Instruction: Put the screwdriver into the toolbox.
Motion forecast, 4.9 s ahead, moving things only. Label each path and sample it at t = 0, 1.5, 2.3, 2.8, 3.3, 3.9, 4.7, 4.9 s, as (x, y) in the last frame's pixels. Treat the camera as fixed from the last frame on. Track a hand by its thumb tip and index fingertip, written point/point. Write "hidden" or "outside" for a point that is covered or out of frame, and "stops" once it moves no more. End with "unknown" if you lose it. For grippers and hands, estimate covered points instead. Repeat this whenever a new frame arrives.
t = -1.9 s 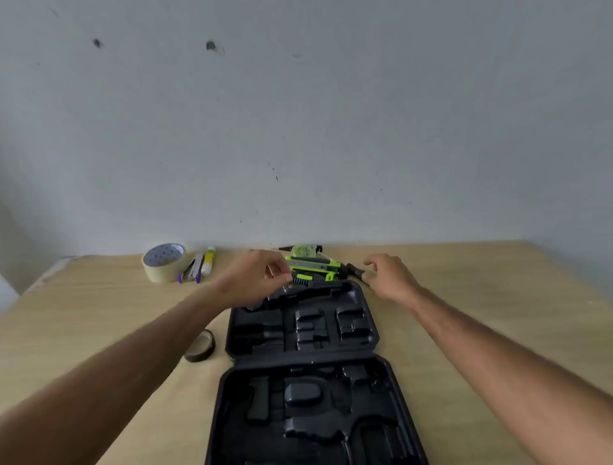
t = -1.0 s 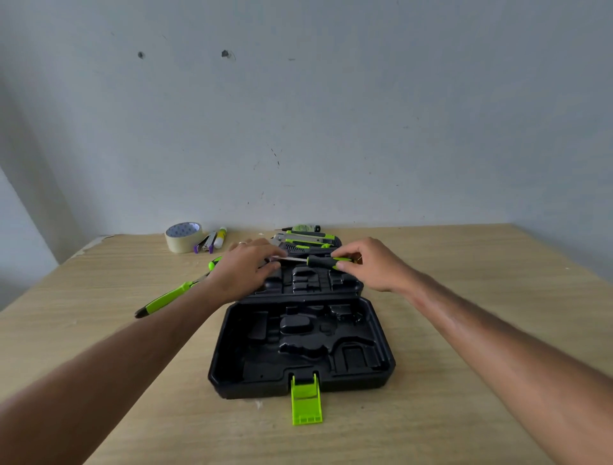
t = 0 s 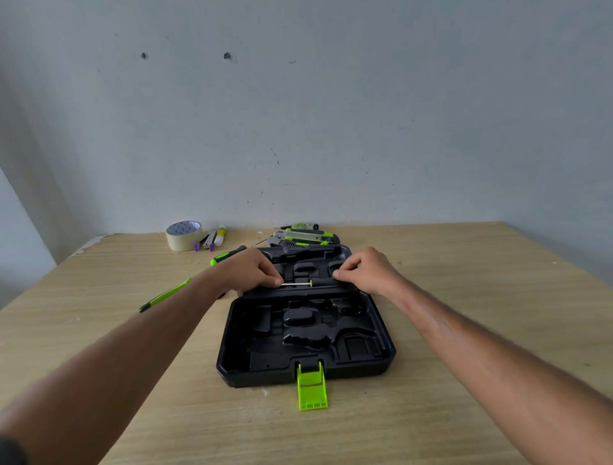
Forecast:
green and black flathead screwdriver: (319, 284) (296, 282) stops
green and black Phillips screwdriver: (235, 253) (232, 250) (225, 231) (261, 257) (274, 275) (275, 279) (261, 285) (261, 285)
left hand: (280, 283)/(284, 283) (225, 264)/(224, 259) (223, 244)/(222, 244) (255, 266)/(260, 260) (259, 278)/(265, 269) (261, 274)/(250, 263) (242, 263)/(231, 261) (214, 292)/(198, 270)
right hand: (333, 272)/(338, 276) (278, 257)/(278, 260) (269, 233)/(267, 225) (304, 254)/(300, 255) (315, 274)/(309, 275) (325, 272)/(307, 272) (300, 271)/(287, 268) (272, 272)/(261, 271)

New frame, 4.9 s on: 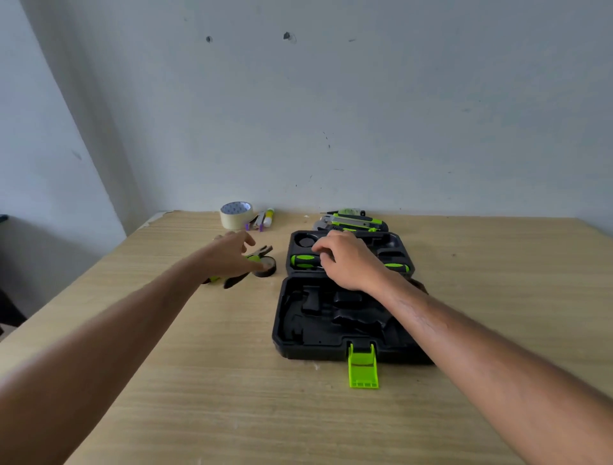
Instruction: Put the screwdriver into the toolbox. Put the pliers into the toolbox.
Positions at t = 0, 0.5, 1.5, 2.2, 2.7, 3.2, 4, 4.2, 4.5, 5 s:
green-handled pliers: (251, 261) (245, 261) (303, 211) (368, 258) (369, 292) (369, 298) stops
left hand: (268, 267)/(252, 246) (256, 274)/(236, 269) (283, 208)/(287, 208) (358, 298)/(368, 258) (359, 313)/(367, 276) (351, 304)/(352, 289) (354, 302)/(352, 283) (356, 305)/(352, 285) (357, 307)/(355, 286) (355, 271)/(345, 270)
right hand: (325, 252)/(313, 251) (319, 251)/(311, 250) (312, 229)/(315, 225) (368, 280)/(369, 248) (383, 304)/(384, 289) (382, 300)/(382, 295) (383, 292)/(411, 267) (382, 293)/(412, 264) (381, 295)/(411, 265) (376, 260)/(401, 248)

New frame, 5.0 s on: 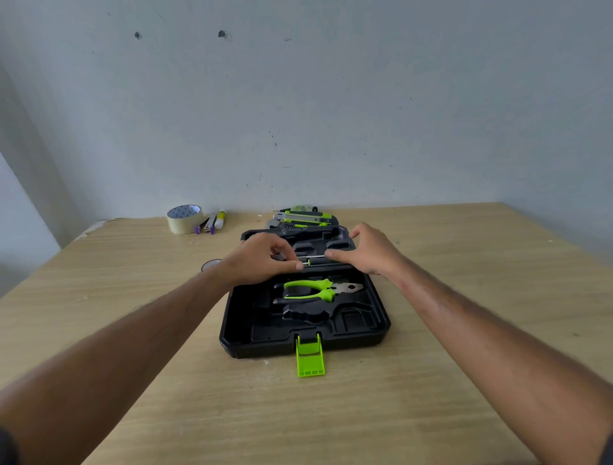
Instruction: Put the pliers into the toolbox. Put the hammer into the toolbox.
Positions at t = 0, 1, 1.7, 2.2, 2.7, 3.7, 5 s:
green and black utility knife: (306, 217) (308, 202) (307, 224) (306, 230) (307, 232) (304, 239) (304, 239)
small claw hammer: (296, 225) (296, 225) (296, 225) (296, 225) (296, 225) (296, 225) (292, 202)
left hand: (305, 264)/(296, 264) (280, 228)/(280, 216) (290, 235)/(289, 225) (292, 235)/(291, 229) (295, 239)/(290, 231) (276, 221)/(278, 221) (276, 196)/(281, 210)
right hand: (325, 252)/(349, 239) (330, 208)/(326, 209) (322, 235)/(322, 223) (320, 237)/(319, 229) (322, 234)/(322, 232) (317, 216)/(318, 214) (295, 205)/(299, 210)

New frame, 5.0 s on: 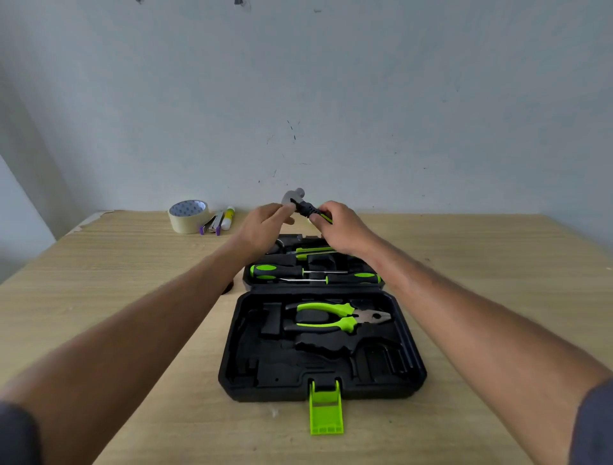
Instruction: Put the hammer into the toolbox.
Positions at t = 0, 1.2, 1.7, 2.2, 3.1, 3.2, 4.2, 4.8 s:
small claw hammer: (308, 209) (281, 336) (288, 354) stops
left hand: (290, 202)/(295, 218) (262, 330)/(256, 321) (267, 289)/(268, 283) (279, 300)/(275, 280) (274, 291)/(267, 288) (274, 293)/(266, 290) (281, 298)/(269, 282) (285, 287)/(271, 285)
right hand: (312, 214)/(315, 219) (281, 347)/(290, 334) (292, 308)/(304, 331) (319, 310)/(303, 299) (300, 297)/(303, 311) (298, 298)/(302, 308) (305, 295)/(301, 298) (317, 276)/(311, 279)

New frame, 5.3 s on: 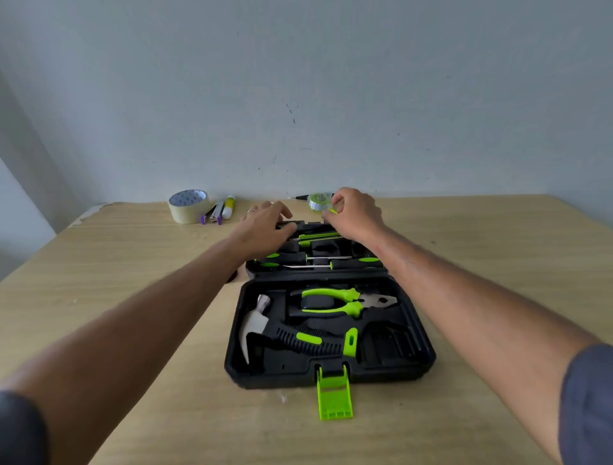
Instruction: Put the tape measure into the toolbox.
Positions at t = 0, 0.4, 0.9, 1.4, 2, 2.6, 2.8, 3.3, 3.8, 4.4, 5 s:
green tape measure with strap: (321, 202) (316, 199) (310, 183) (341, 200) (342, 242) (384, 307) (389, 318) (388, 328) (386, 329) (387, 328) (390, 334)
left hand: (294, 224)/(289, 218) (301, 217)/(291, 230) (302, 208)/(298, 201) (339, 211)/(319, 170) (354, 245)/(335, 224) (403, 307)/(373, 306) (410, 322)/(387, 304) (406, 332)/(385, 304) (401, 330)/(385, 310) (404, 323)/(385, 313) (389, 323)/(383, 319)
right hand: (321, 211)/(331, 206) (301, 212)/(320, 196) (302, 200)/(315, 170) (350, 200)/(332, 200) (378, 261)/(374, 256) (407, 287)/(398, 282) (409, 302)/(402, 291) (407, 303)/(399, 296) (396, 301)/(395, 294) (396, 299)/(399, 296) (383, 314)/(390, 311)

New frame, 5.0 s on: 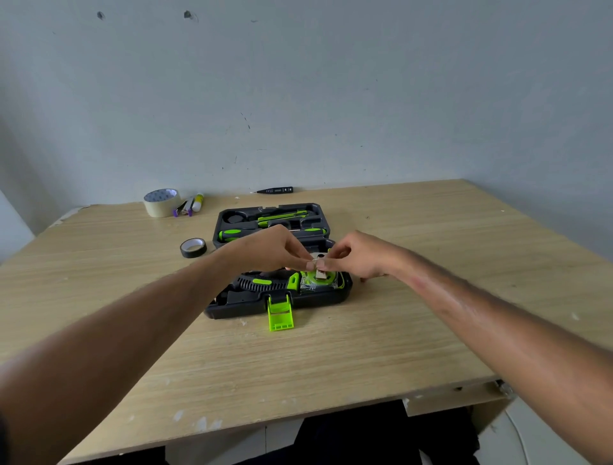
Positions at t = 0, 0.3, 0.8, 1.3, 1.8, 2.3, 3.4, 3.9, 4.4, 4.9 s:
left hand: (316, 264)/(315, 265) (318, 265)/(318, 264) (316, 257)/(314, 259) (320, 257)/(315, 268) (332, 282)/(328, 258) (330, 271)/(328, 261) (328, 282)/(331, 264) (327, 280)/(328, 261) (330, 277)/(334, 257) (306, 249)/(314, 245)
right hand: (314, 260)/(323, 262) (311, 261)/(322, 264) (316, 274)/(320, 259) (332, 255)/(336, 266) (338, 261)/(333, 260) (334, 261)/(344, 259) (345, 278)/(337, 261) (331, 256)/(338, 254) (331, 256)/(339, 252) (316, 228)/(323, 237)

